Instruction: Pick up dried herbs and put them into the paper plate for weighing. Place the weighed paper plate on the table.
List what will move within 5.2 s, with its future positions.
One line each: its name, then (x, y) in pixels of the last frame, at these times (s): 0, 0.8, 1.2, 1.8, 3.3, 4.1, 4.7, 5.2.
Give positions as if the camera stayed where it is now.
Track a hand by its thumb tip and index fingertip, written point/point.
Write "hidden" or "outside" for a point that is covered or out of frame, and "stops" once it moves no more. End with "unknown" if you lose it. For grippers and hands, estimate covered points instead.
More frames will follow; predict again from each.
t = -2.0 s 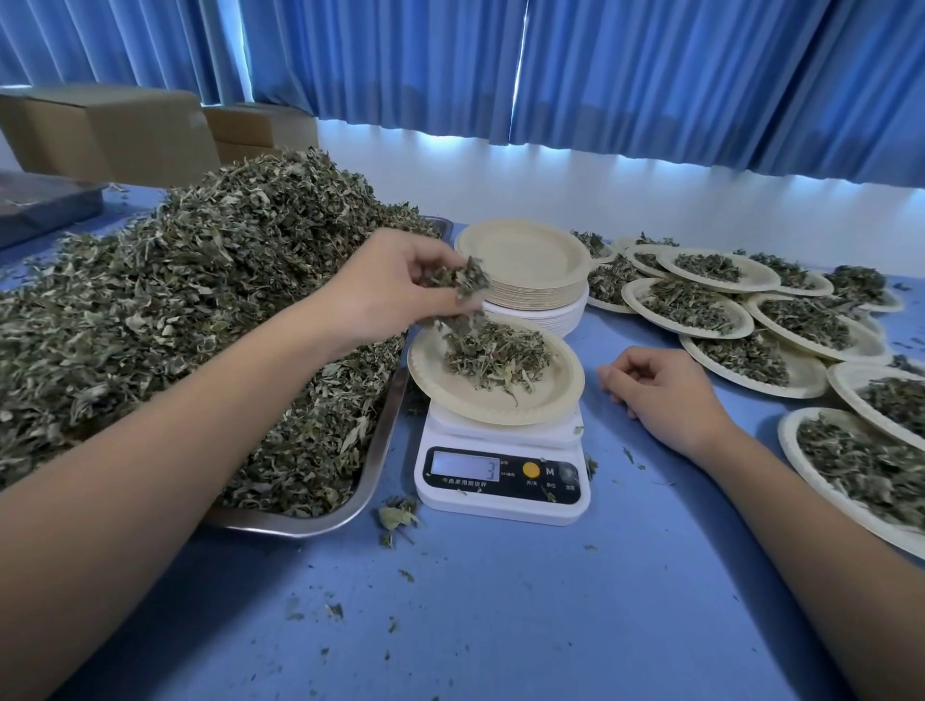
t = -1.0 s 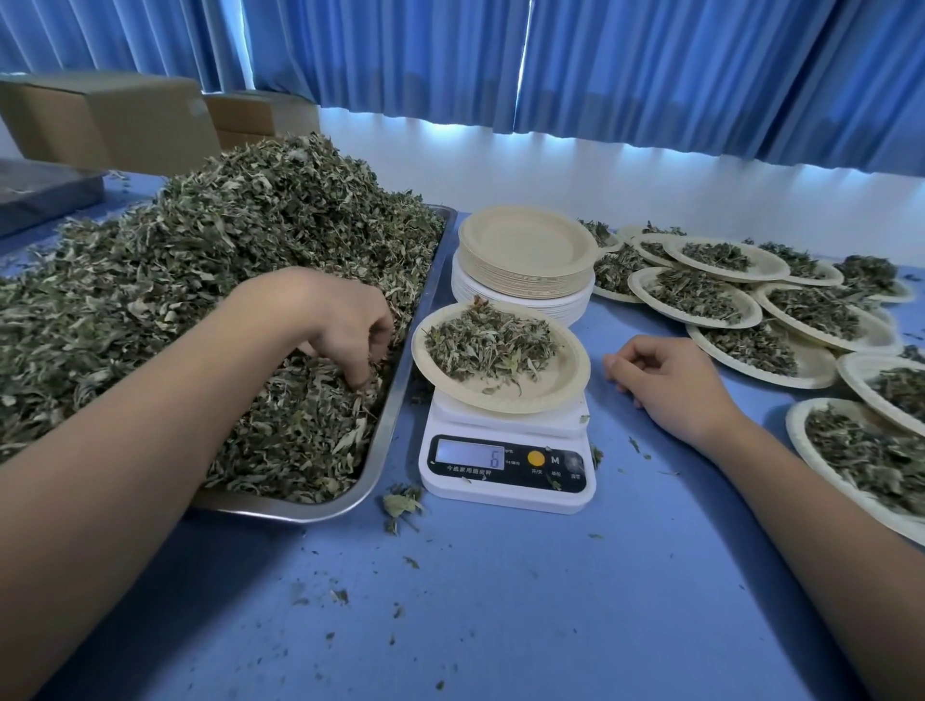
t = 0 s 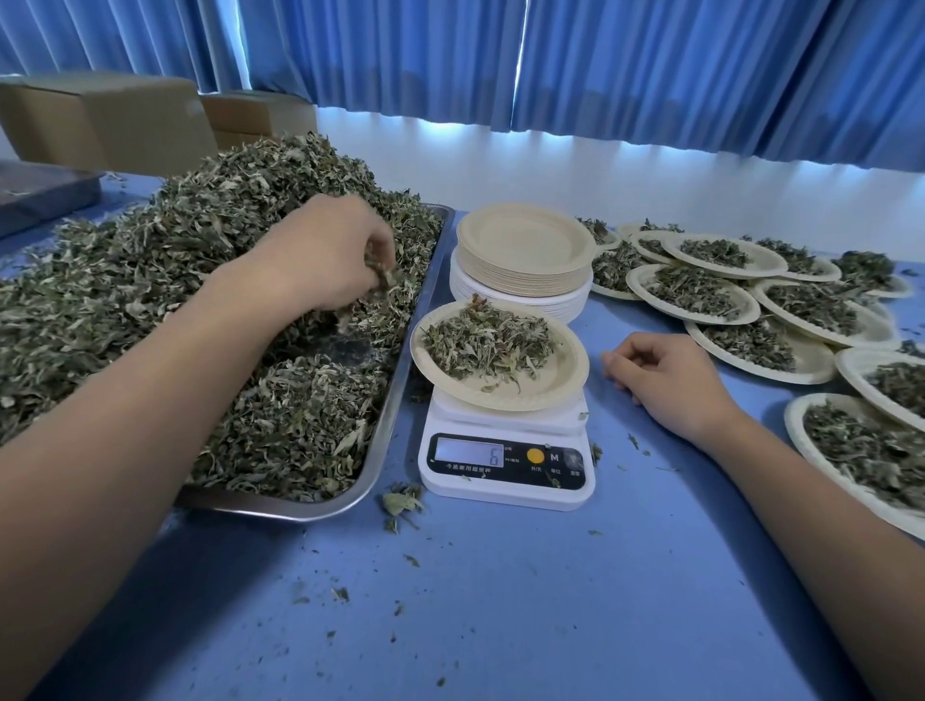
beige paper plate: (499, 356) (499, 356) (499, 356) (499, 356) (499, 356) (635, 319) outside outside
handful of dried herbs: (473, 338) (473, 338) (473, 338) (473, 338) (473, 338) (617, 292) outside outside
left hand: (378, 281)/(397, 272) (381, 358)/(392, 318) (383, 357)/(400, 327) (364, 366)/(374, 359) (442, 293)/(425, 312) (563, 281)/(558, 280) (859, 288)/(868, 284) unknown
right hand: (602, 353)/(613, 379) (601, 354)/(612, 379) (604, 354)/(614, 377) (598, 357)/(611, 383) (602, 332)/(603, 376) (699, 315)/(703, 329) outside unknown

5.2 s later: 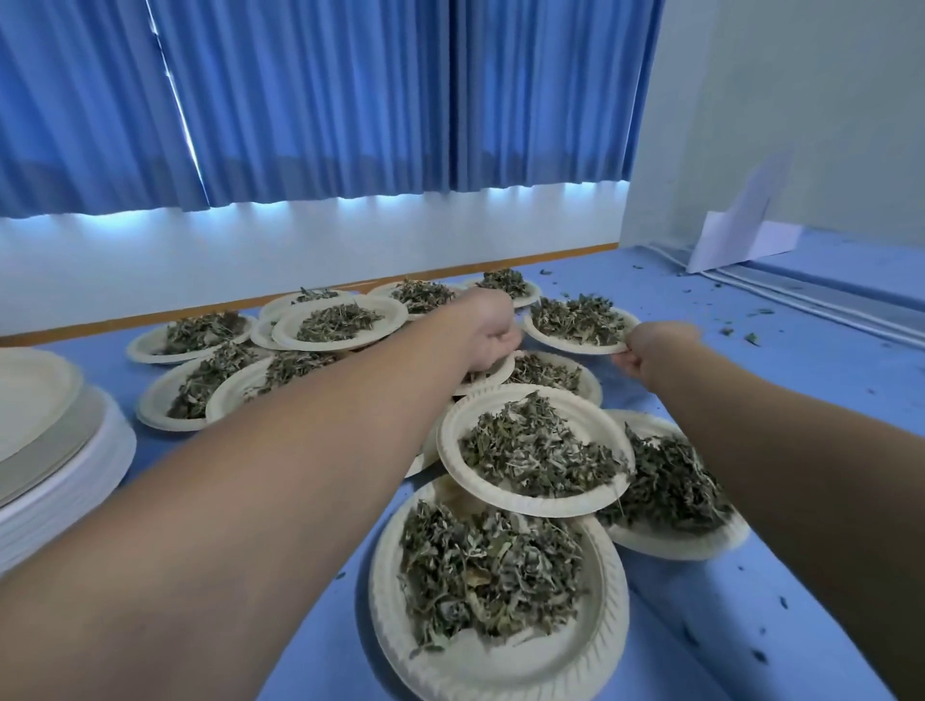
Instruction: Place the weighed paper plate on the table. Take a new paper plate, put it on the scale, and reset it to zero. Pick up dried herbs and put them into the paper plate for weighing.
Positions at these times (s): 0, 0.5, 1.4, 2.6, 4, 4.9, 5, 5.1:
beige paper plate: (546, 331) (567, 333) (497, 361) stops
beige paper plate: (14, 400) (14, 400) (14, 400) outside outside stops
handful of dried herbs: (538, 318) (560, 323) hidden hidden hidden hidden hidden hidden

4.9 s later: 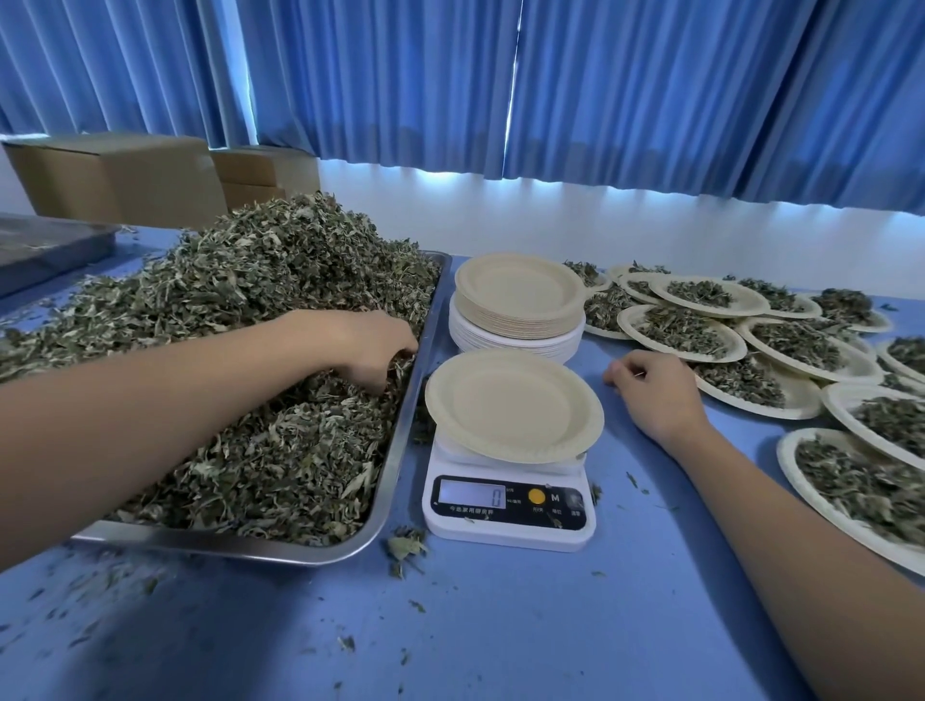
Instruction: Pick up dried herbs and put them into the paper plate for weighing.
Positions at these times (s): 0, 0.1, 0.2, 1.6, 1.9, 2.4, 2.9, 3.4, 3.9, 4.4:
handful of dried herbs: hidden (378, 373) (387, 357) (510, 322) (504, 400) stops
left hand: (384, 384)/(411, 346) (377, 378)/(409, 350) (376, 362)/(407, 340) (503, 315)/(542, 310) (527, 416)/(550, 392) (376, 394)/(380, 362) (372, 350)/(390, 345) (370, 408)/(379, 384) (399, 341)/(410, 323) (492, 356)/(530, 357)

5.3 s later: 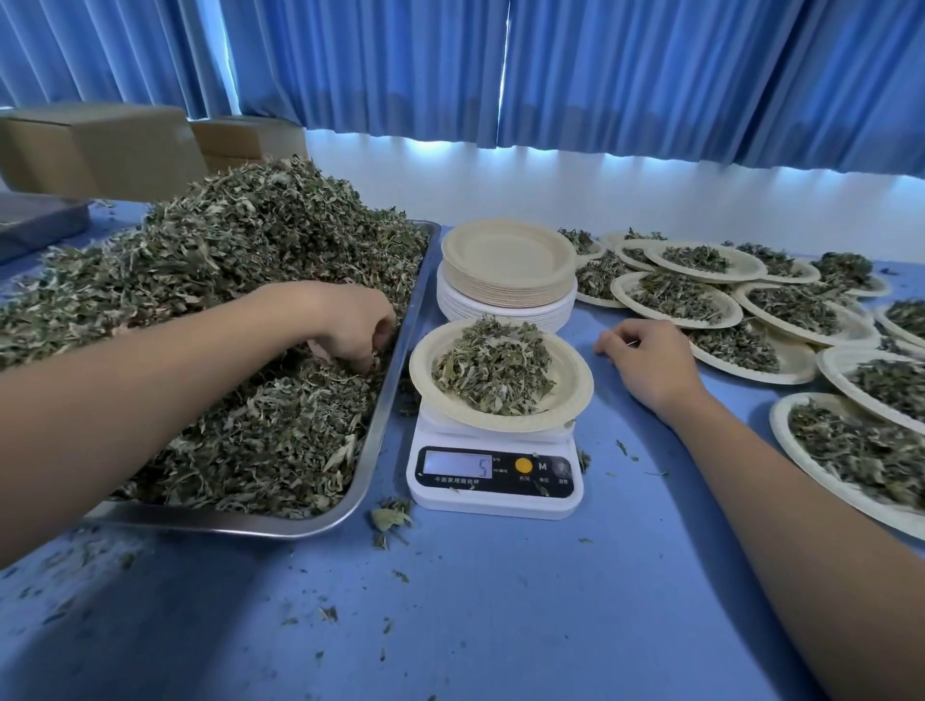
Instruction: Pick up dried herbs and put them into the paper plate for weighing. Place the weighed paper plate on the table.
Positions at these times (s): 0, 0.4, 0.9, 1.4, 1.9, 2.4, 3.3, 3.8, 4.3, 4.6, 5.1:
beige paper plate: (502, 374) (502, 374) (502, 374) (502, 374) (502, 374) (502, 374) (502, 374) (492, 379) (641, 352) (874, 343) outside
handful of dried herbs: (493, 370) (493, 370) (493, 370) (493, 370) (493, 370) (493, 370) (493, 370) (486, 371) (630, 342) (860, 334) outside
left hand: (361, 372)/(369, 349) (359, 345)/(376, 339) (371, 322)/(387, 316) (388, 298)/(408, 290) (422, 301)/(455, 296) (358, 379)/(367, 358) (363, 352)/(371, 343) (436, 329)/(422, 341) (571, 309)/(561, 320) (776, 307)/(776, 307) outside
right hand: (605, 330)/(596, 353) (605, 331)/(597, 354) (605, 332)/(597, 354) (606, 331)/(597, 355) (606, 333)/(597, 354) (603, 332)/(597, 354) (605, 332)/(597, 355) (557, 349)/(585, 384) (711, 340)/(714, 362) outside outside

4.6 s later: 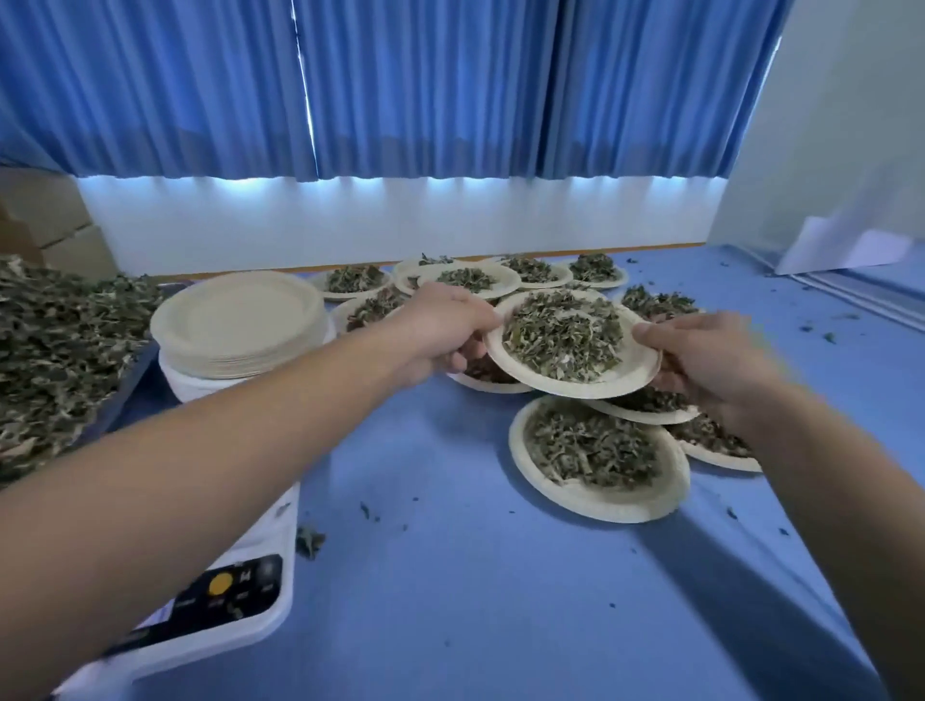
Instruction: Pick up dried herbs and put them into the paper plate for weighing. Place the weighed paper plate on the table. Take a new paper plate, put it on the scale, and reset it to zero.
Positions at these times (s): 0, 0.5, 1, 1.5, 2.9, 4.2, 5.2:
beige paper plate: (572, 344) (734, 320) (747, 369) (752, 367) hidden hidden hidden
beige paper plate: (238, 312) (238, 312) (238, 312) (238, 312) (238, 312) (235, 304) (224, 295)
handful of dried herbs: (564, 337) (729, 312) (747, 361) (751, 359) hidden hidden hidden
left hand: (493, 326)/(495, 326) (662, 321)/(668, 313) (692, 332)/(675, 323) (724, 338)/(721, 346) (168, 343)/(197, 337) (196, 312)/(214, 318) (168, 294)/(197, 305)
right hand: (630, 328)/(633, 340) (803, 316)/(819, 328) (815, 386)/(830, 388) (807, 350)/(824, 373) (239, 339)/(262, 341) (200, 306)/(234, 315) (243, 288)/(231, 277)

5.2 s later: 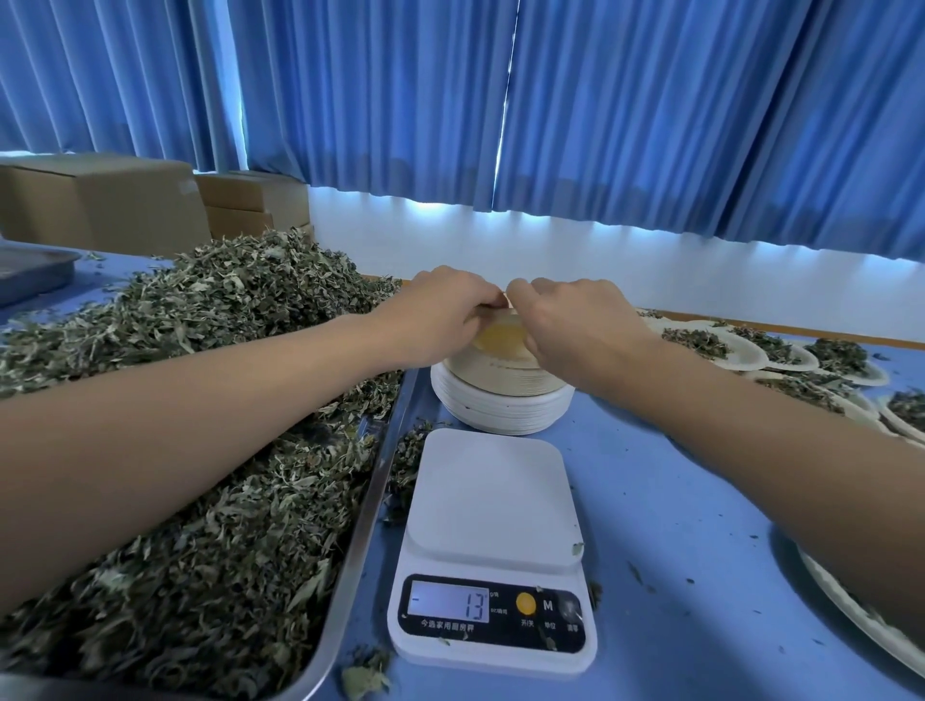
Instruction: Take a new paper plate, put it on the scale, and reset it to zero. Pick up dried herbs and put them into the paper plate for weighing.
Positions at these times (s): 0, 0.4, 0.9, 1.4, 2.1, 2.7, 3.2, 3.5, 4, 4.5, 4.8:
beige paper plate: (503, 318) (513, 325) (496, 474) (503, 465) stops
handful of dried herbs: hidden hidden hidden hidden (353, 415) (490, 467) (483, 450) stops
left hand: (484, 313)/(499, 325) (486, 341)/(494, 345) (454, 472)/(463, 469) (370, 445)/(344, 485) (380, 349)/(341, 401) (565, 394)/(515, 432) (362, 429)/(354, 452) (340, 527)/(339, 501) (297, 535)/(307, 523) (323, 442)/(334, 447) (346, 420)/(361, 427)
right hand: (541, 318)/(531, 306) (584, 363)/(558, 358) (521, 528)/(513, 513) (607, 400)/(592, 442) (606, 422)/(599, 461) stops

